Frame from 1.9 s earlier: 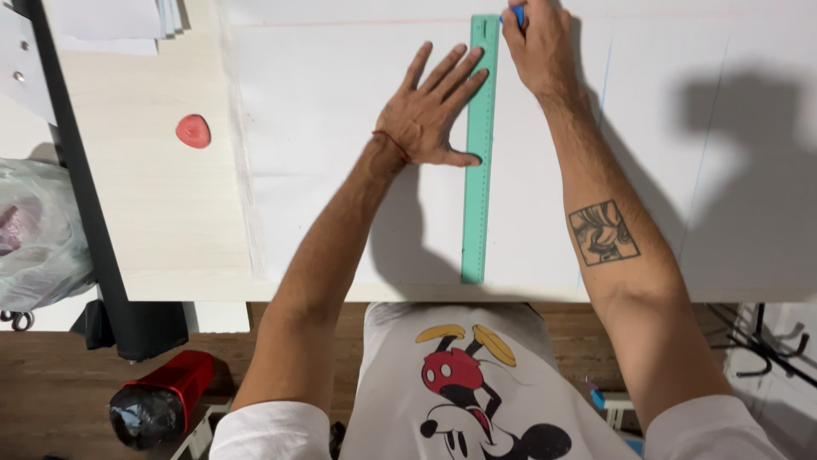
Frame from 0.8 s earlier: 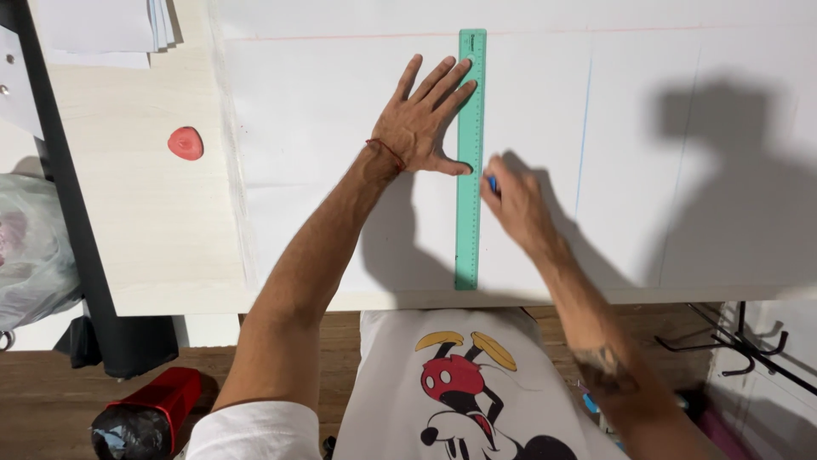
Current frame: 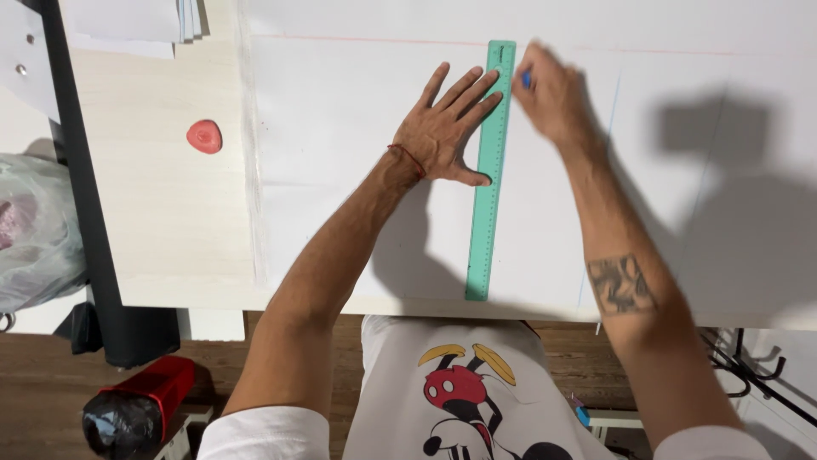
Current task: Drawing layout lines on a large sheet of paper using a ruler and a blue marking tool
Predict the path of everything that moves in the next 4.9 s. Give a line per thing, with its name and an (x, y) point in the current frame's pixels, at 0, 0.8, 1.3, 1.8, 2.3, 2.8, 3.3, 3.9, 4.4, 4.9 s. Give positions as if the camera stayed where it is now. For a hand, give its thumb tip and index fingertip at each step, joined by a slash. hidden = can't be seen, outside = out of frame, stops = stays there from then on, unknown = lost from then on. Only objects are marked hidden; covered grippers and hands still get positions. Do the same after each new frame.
green plastic ruler: (489, 170) (493, 171) (494, 176) (383, 196) (386, 175) (382, 170) (383, 172) (384, 164) stops
blue tailor's chalk: (526, 79) (510, 227) (498, 327) (466, 323) (391, 310) (388, 305) (390, 306) (426, 76) (424, 34) (408, 160)
left hand: (494, 189)/(500, 90) (497, 190)/(504, 89) (498, 186)/(499, 90) (389, 211)/(381, 119) (385, 189)/(389, 94) (382, 186)/(388, 88) stops
right hand: (516, 76)/(524, 79) (503, 226)/(505, 233) (491, 317)/(491, 329) (462, 332)/(458, 320) (388, 308)/(402, 305) (382, 315)/(402, 308) (388, 306)/(403, 305) (419, 79)/(425, 72) (417, 29)/(428, 50) (404, 152)/(409, 151)

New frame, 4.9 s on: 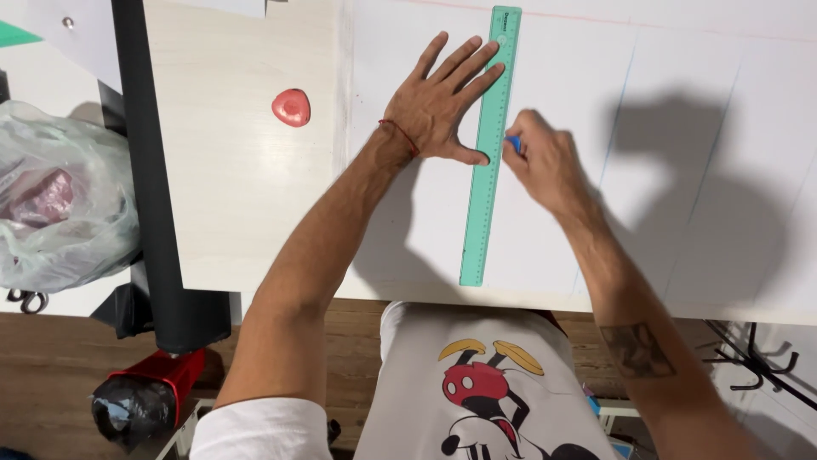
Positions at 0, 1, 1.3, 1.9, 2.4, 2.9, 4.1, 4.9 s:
green plastic ruler: (489, 147) (490, 149) (492, 149) (490, 169) (491, 170) (490, 173) (486, 178) (426, 201)
blue tailor's chalk: (514, 144) (501, 230) (559, 198) (507, 224) (503, 219) (501, 223) (498, 254) (533, 319)
left hand: (492, 171)/(502, 61) (492, 169)/(503, 61) (495, 165)/(508, 64) (484, 284)/(491, 195) (483, 287)/(491, 201) (485, 287)/(491, 200) (482, 291)/(487, 202) (430, 302)/(419, 219)
right hand: (509, 135)/(517, 134) (495, 224)/(503, 227) (552, 203)/(555, 194) (503, 229)/(507, 215) (500, 226)/(503, 213) (494, 224)/(502, 216) (484, 254)/(495, 246) (528, 320)/(525, 309)

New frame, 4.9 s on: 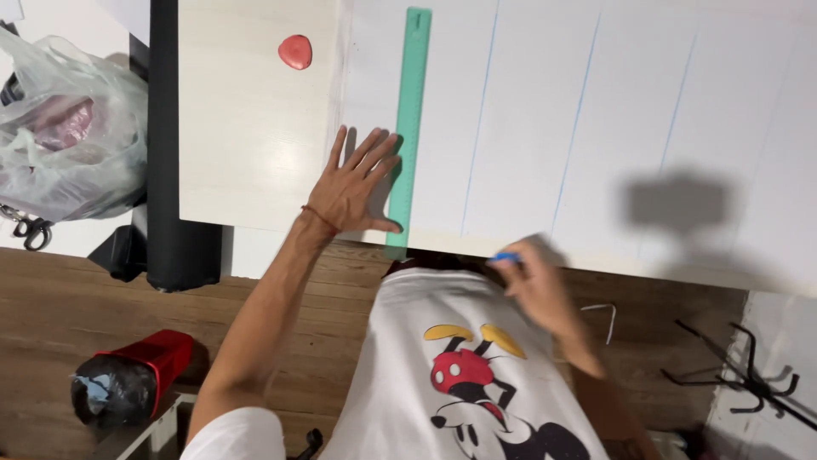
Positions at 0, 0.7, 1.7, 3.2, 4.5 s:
green plastic ruler: (407, 134) (352, 79) (368, 76) (364, 72) (365, 69)
blue tailor's chalk: (506, 258) (362, 230) (360, 226) outside outside
left hand: (407, 233)/(401, 155) (357, 147)/(365, 56) (363, 133)/(374, 42) stops
right hand: (500, 258)/(498, 250) (364, 234)/(370, 230) (364, 224)/(376, 232) (407, 4)/outside outside

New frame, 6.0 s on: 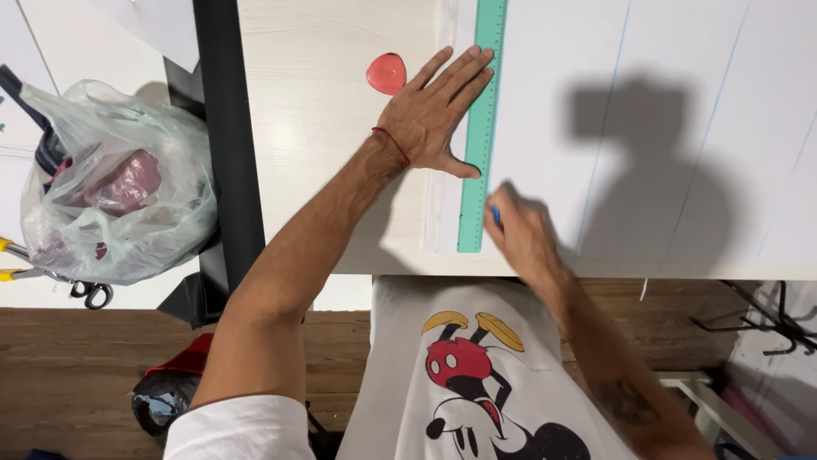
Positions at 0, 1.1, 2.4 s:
green plastic ruler: (481, 116) (463, 122) (347, 153)
blue tailor's chalk: (495, 215) (520, 267) (410, 176)
left hand: (486, 183)/(489, 68) (469, 222)/(439, 180) (350, 247)/(322, 234)
right hand: (489, 210)/(495, 213) (520, 270)/(507, 266) (414, 225)/(414, 198)

